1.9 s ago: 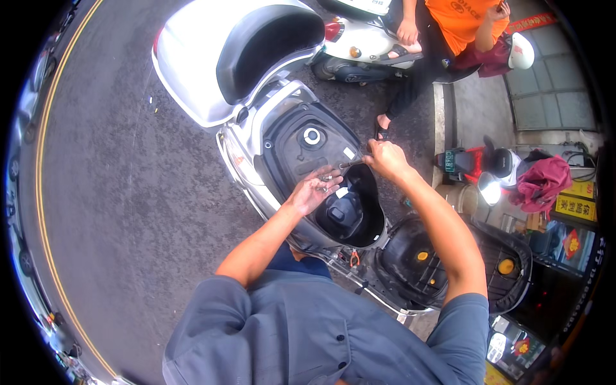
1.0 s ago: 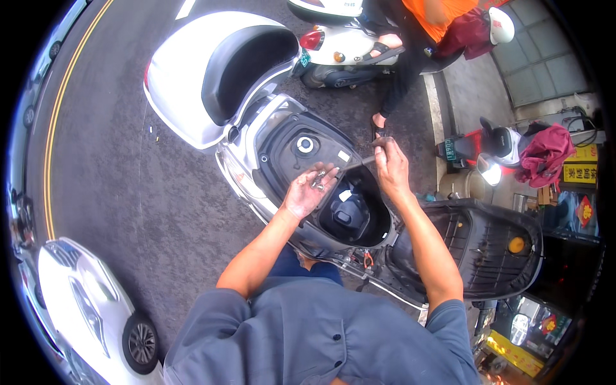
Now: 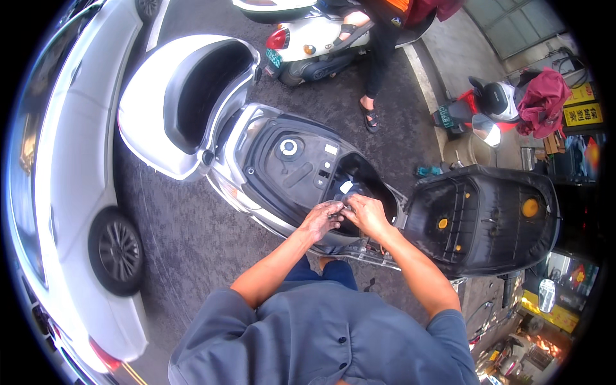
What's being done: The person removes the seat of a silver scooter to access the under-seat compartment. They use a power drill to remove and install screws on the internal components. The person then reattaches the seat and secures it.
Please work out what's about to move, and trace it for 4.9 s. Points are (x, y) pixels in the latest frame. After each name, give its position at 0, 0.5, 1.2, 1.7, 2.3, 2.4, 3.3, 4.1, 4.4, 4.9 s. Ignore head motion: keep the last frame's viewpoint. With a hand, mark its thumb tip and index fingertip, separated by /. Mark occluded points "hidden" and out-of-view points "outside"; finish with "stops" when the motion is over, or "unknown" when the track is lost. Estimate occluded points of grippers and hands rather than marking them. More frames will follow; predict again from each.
metal socket wrench: (346, 205) (361, 202) (349, 188) (334, 172) (324, 174) (326, 173) (325, 177) (327, 175) (331, 178) (370, 198)
handful of metal bolts: (333, 215) (320, 202) (328, 200) (326, 197) (312, 207) (312, 206) (299, 211) (304, 218) (310, 219) (320, 220)
left hand: (340, 204)/(343, 205) (321, 190)/(324, 192) (323, 189)/(328, 188) (320, 188)/(328, 184) (307, 195)/(315, 194) (306, 195)/(315, 194) (300, 197)/(307, 193) (309, 205)/(312, 204) (315, 211)/(316, 208) (316, 205)/(320, 204)
right hand: (346, 213)/(348, 202) (386, 208)/(384, 205) (368, 194)/(370, 187) (349, 163)/(351, 159) (335, 166)/(334, 163) (337, 165)/(334, 160) (337, 171)/(340, 166) (330, 169)/(333, 164) (328, 166)/(333, 161) (397, 201)/(391, 201)

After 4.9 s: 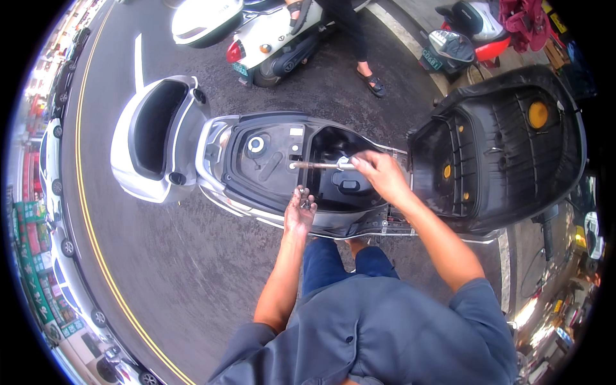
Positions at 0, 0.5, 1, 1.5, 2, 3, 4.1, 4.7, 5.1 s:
metal socket wrench: (325, 166) (366, 189) (375, 176) (383, 173) (381, 170) (380, 162) (372, 160) (376, 163) (378, 164)
handful of metal bolts: (305, 203) (344, 182) (356, 174) hidden hidden hidden hidden hidden (362, 187)
left hand: (296, 190)/(301, 187) (340, 169)/(343, 169) (358, 163)/(359, 165) (375, 173)/(375, 177) (371, 173)/(371, 175) (374, 209)/(374, 208) (369, 216)/(367, 209) (366, 213)/(366, 210) (361, 177)/(370, 176)
right hand: (355, 160)/(356, 162) (390, 200)/(382, 203) (380, 188)/(384, 185) (384, 177)/(388, 175) (384, 179)/(388, 173) (388, 160)/(392, 160) (369, 155)/(371, 155) (383, 161)/(385, 160) (384, 160)/(389, 161)

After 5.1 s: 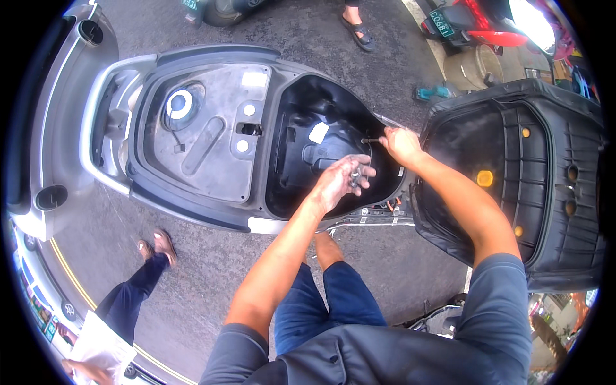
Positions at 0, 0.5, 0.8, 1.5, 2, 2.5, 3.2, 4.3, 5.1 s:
metal socket wrench: (372, 141) (371, 141) (371, 140) (360, 166) (366, 178) (379, 176) (369, 186) (366, 188) (362, 189)
handful of metal bolts: (355, 177) (353, 167) (344, 171) (315, 155) (319, 162) (336, 167) hidden hidden hidden
left hand: (356, 163)/(368, 161) (358, 161)/(363, 153) (350, 152)/(353, 158) (310, 141)/(315, 137) (315, 147)/(320, 148) (334, 153)/(338, 155) (349, 197)/(350, 200) (327, 207)/(328, 201) (327, 207)/(329, 202)
right hand: (383, 137)/(388, 138) (380, 137)/(384, 137) (377, 134)/(384, 133) (393, 187)/(387, 182) (398, 201)/(393, 195) (396, 191)/(397, 188) (382, 187)/(380, 188) (381, 186)/(379, 186) (374, 191)/(375, 190)

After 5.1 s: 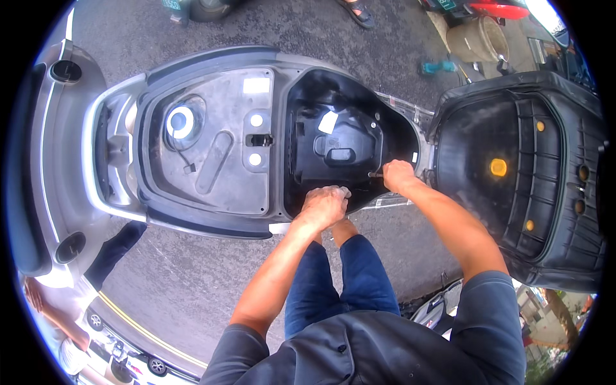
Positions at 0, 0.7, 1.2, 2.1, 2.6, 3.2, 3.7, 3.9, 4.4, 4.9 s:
metal socket wrench: (376, 175) (390, 178) (392, 180) (376, 174) (375, 175) (376, 175) (373, 173) (374, 172) (374, 165) (392, 247)
left hand: (344, 200)/(345, 194) (349, 203)/(351, 195) (351, 205)/(352, 197) (353, 206)/(353, 198) (349, 205)/(353, 198) (352, 206)/(354, 199) (352, 192)/(356, 181) (335, 165)/(343, 163) (323, 163)/(333, 157) (314, 253)/(323, 242)
right hand: (388, 177)/(389, 176) (377, 178)/(376, 179) (378, 177)/(382, 181) (375, 176)/(382, 173) (375, 177)/(382, 173) (377, 178)/(383, 173) (377, 173)/(380, 171) (376, 175)/(382, 173) (372, 162)/(381, 168) (397, 250)/(397, 253)

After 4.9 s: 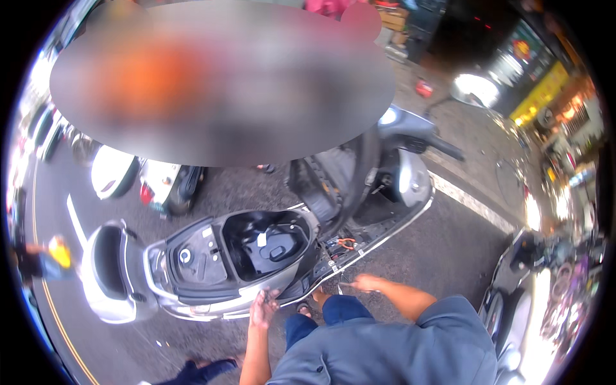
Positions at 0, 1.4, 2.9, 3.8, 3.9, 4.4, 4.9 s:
metal socket wrench: (346, 284) (463, 183) (380, 149) hidden hidden hidden hidden
teal cordless power drill: (322, 157) (322, 157) (322, 157) (318, 164) (317, 162) (302, 134) (251, 124)
left hand: (260, 293)/(267, 289) (462, 180)/(465, 184) (384, 143)/(381, 149) (400, 152)/(405, 158) (402, 152)/(406, 158) (403, 152)/(405, 158) (387, 130)/(389, 133)
right hand: (349, 283)/(358, 286) (473, 194)/(472, 190) (373, 113)/(369, 114) (326, 165)/(325, 166) (327, 161)/(325, 162) (290, 129)/(292, 132) (238, 119)/(241, 122)

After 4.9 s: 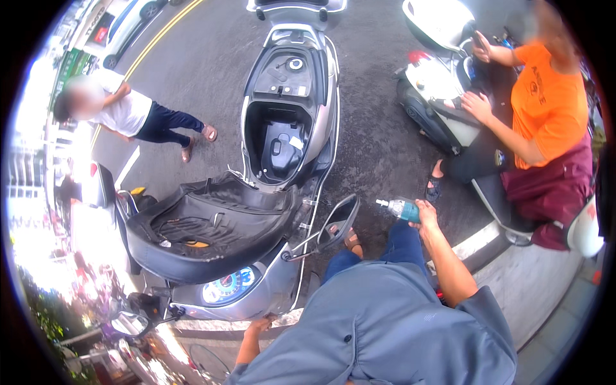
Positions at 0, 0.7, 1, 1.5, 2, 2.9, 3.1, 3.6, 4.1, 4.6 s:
metal socket wrench: hidden hidden (341, 227) (307, 208) (287, 202) (280, 205) (280, 203) (289, 183) (320, 191) (322, 210)
teal cordless power drill: (404, 211) (315, 130) (281, 137) (274, 142) (266, 138) (274, 146) (274, 146) (274, 146) (272, 145) (275, 154)
left hand: (277, 318)/(276, 318) (366, 255)/(368, 255) (352, 225)/(352, 227) (307, 198)/(305, 204) (284, 193)/(283, 195) (278, 194)/(273, 198) (278, 193)/(275, 196) (290, 177)/(285, 177) (304, 188)/(304, 182) (321, 199)/(324, 200)
right hand: (417, 198)/(413, 201) (315, 107)/(315, 113) (281, 119)/(282, 125) (262, 127)/(265, 131) (251, 124)/(250, 118) (292, 173)/(288, 170) (293, 172)/(290, 169) (302, 156)/(300, 153) (278, 154)/(282, 144) (277, 158)/(275, 151)

